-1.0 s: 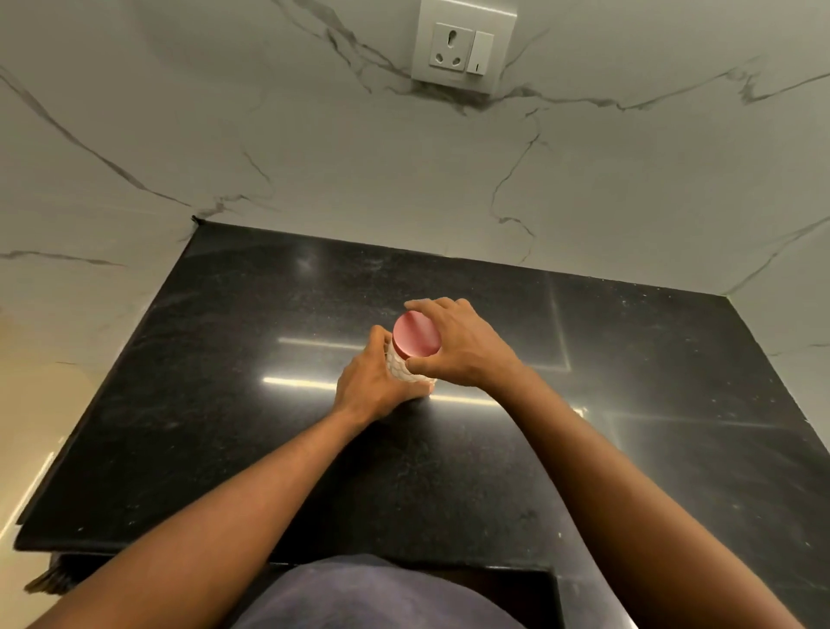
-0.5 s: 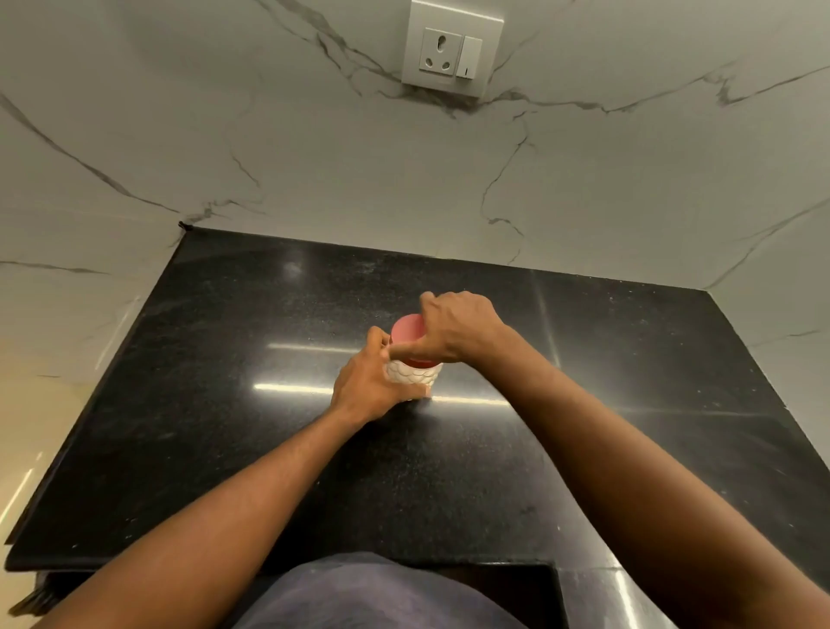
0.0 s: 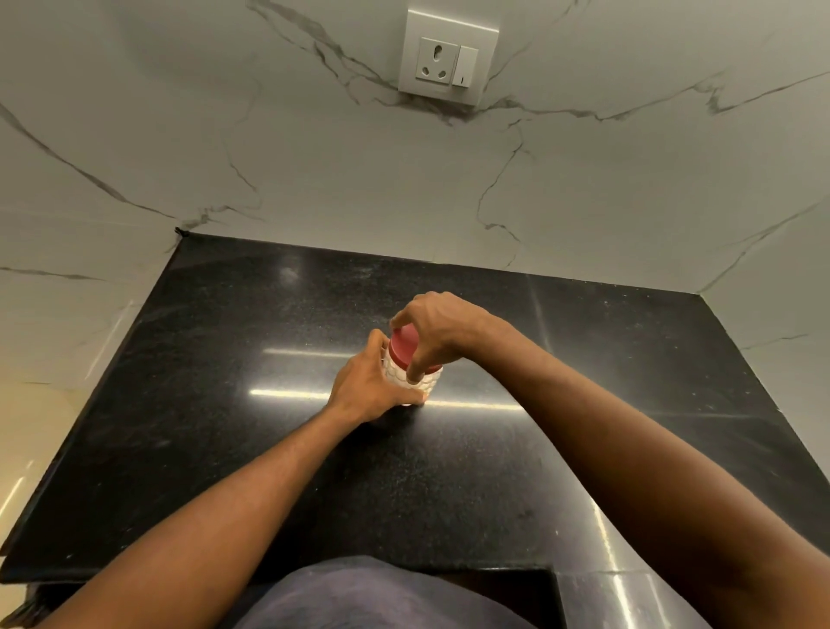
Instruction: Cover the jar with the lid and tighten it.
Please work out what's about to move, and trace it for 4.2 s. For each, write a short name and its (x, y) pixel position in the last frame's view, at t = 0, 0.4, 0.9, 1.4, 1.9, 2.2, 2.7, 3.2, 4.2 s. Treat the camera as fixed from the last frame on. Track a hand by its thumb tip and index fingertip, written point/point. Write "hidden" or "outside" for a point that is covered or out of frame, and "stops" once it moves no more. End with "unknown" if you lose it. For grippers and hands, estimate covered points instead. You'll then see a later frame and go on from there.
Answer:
right hand: (406, 374)/(389, 318) (428, 375)/(389, 320) (379, 330)/(439, 335) (402, 363)/(413, 322) (419, 376)/(388, 332) (396, 338)/(432, 326) (386, 327)/(442, 339) (407, 373)/(411, 323) (393, 386)/(439, 316)

